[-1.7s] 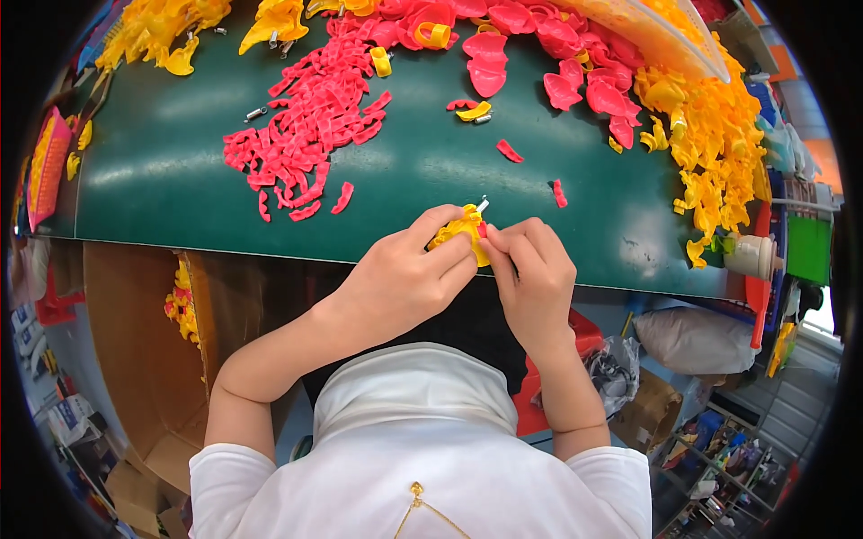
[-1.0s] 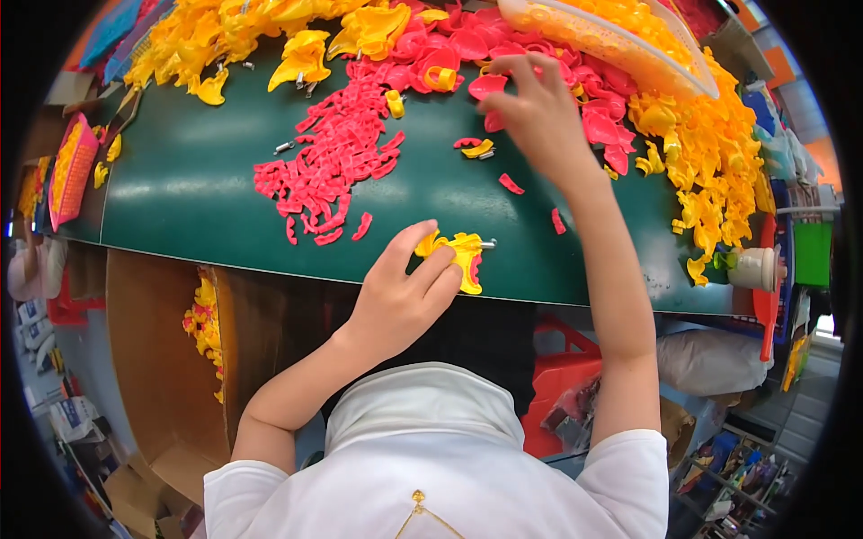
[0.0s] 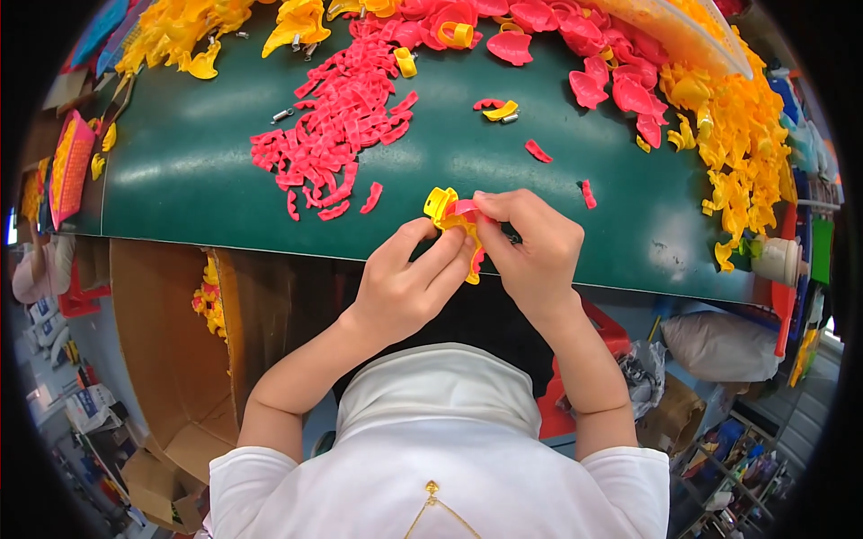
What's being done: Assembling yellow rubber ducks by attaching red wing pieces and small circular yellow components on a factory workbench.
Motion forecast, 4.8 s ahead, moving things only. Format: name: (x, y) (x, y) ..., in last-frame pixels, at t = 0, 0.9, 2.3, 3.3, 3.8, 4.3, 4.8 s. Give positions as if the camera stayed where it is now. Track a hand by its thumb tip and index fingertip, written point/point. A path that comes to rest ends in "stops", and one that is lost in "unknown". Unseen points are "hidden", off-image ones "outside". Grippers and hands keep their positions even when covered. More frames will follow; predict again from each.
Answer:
yellow duck body with spring: (456, 226) (446, 220) (538, 240) (516, 241) (508, 238) (498, 256) (487, 249)
red wing piece: (465, 210) (463, 210) (511, 261) (507, 272) (517, 270) (500, 260) (521, 250)
yellow duck half shell: hidden hidden (659, 182) (539, 241) (524, 242) hidden hidden
left hand: (452, 257)/(463, 242) (433, 251)/(451, 239) (503, 250)/(517, 192) (503, 295)/(508, 220) (502, 272)/(501, 201) (479, 280)/(472, 243) (482, 276)/(479, 226)
right hand: (484, 214)/(484, 202) (479, 227)/(472, 196) (647, 202)/(670, 172) (516, 282)/(544, 218) (495, 290)/(522, 209) (488, 298)/(521, 231) (481, 291)/(498, 221)

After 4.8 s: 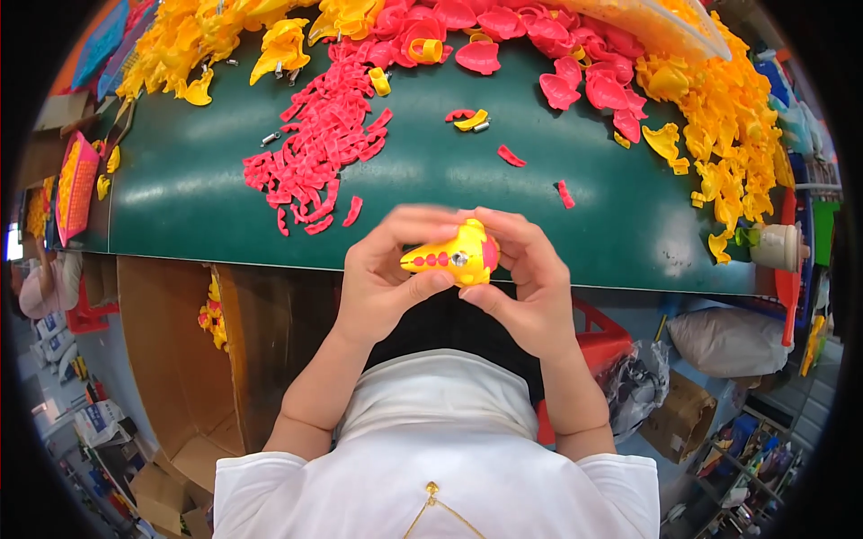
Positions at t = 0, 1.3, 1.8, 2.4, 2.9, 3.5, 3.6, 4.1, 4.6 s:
yellow duck body with spring: (458, 255) (540, 211) (502, 205) (478, 210) (473, 205) (473, 218) (458, 222) (454, 214) (449, 210)
small yellow ring: hidden (447, 182) (466, 215) hidden hidden hidden hidden hidden hidden
left hand: (455, 281)/(448, 233) (446, 188)/(459, 156) (470, 240)/(469, 202) (465, 232)/(454, 200) (454, 234)/(452, 202) (451, 238)/(446, 207) (449, 243)/(445, 207) (439, 218)/(436, 196) (435, 211)/(439, 183)
right hand: (457, 296)/(469, 227) (557, 224)/(567, 186) (532, 208)/(528, 174) (497, 214)/(491, 183) (487, 214)/(479, 187) (484, 232)/(476, 205) (480, 233)/(470, 205) (467, 214)/(455, 194) (463, 216)/(457, 190)

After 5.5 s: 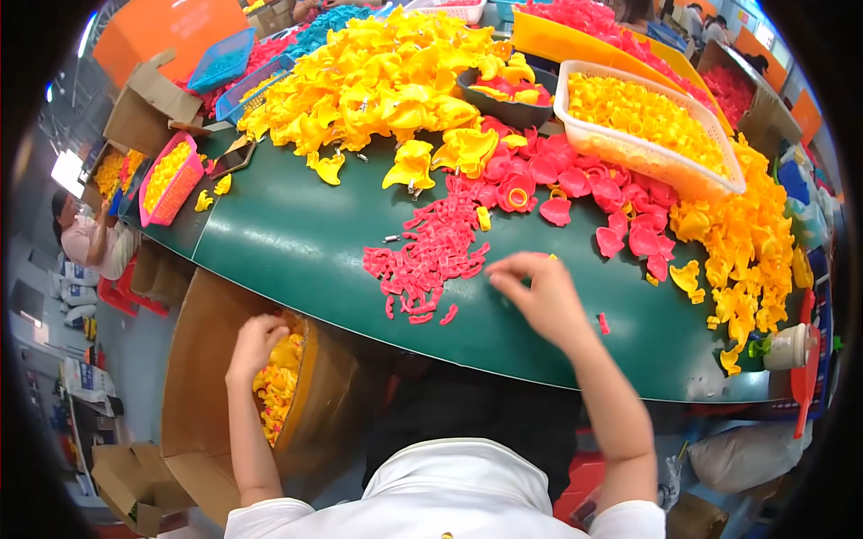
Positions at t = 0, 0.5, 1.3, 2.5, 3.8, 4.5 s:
yellow duck body with spring: (411, 166) (411, 166) (511, 336) (518, 341) (514, 340) (502, 334)
small red curved strip: (536, 252) (536, 251) (557, 331) (528, 331) (525, 345) hidden
red wing piece: (608, 241) (608, 241) (608, 241) (608, 241) (617, 243) (514, 325)
left hand: (278, 325)/(276, 320) (382, 187)/(385, 171) (499, 350)/(503, 339) (496, 371)/(514, 353) (499, 357)/(505, 346) (490, 365)/(505, 346)
right hand: (494, 278)/(492, 268) (548, 263)/(552, 255) (562, 340)/(556, 328) (537, 340)/(538, 333) (620, 241)/(616, 225) (520, 331)/(526, 323)

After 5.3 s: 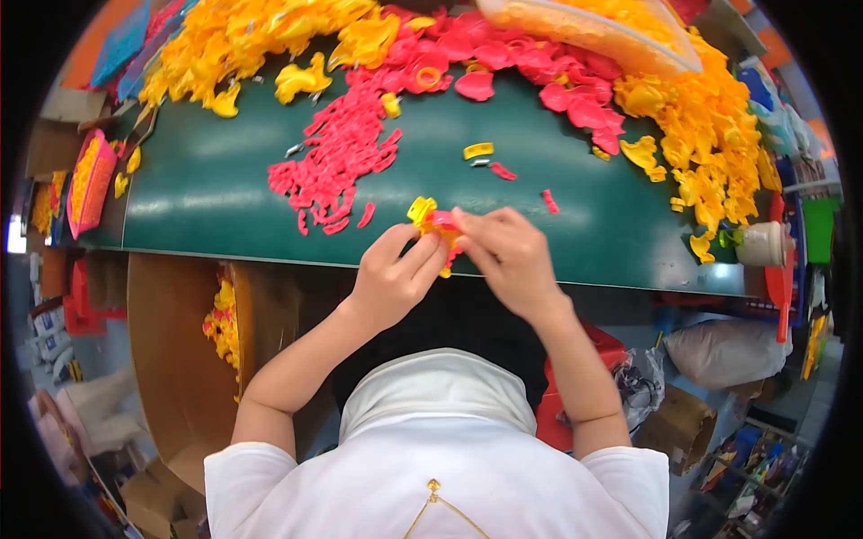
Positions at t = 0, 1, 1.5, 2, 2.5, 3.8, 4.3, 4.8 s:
yellow duck body with spring: (433, 226) (471, 265) (439, 259) (415, 261) (395, 256) (489, 172) hidden hidden
small red curved strip: hidden (476, 235) (434, 237) (409, 247) hidden hidden hidden hidden
red wing piece: (444, 221) (450, 266) (441, 286) (411, 294) hidden hidden hidden hidden
yellow duck half shell: (639, 152) (608, 195) (552, 231) (428, 257) hidden hidden hidden hidden
assembled yellow duck body: hidden hidden hidden (99, 299) (99, 299) (120, 290) (130, 286) (124, 284)
left hand: (429, 262)/(443, 243) (425, 246)/(461, 230) (432, 295)/(429, 212) (417, 307)/(402, 213) (408, 285)/(380, 229) (149, 280)/(84, 289) (106, 312)/(114, 270) (120, 288)/(103, 291)
right hand: (460, 241)/(455, 212) (599, 211)/(611, 174) (550, 253)/(561, 204) (434, 281)/(428, 231) (420, 274)/(412, 236) (500, 202)/(487, 181) unknown

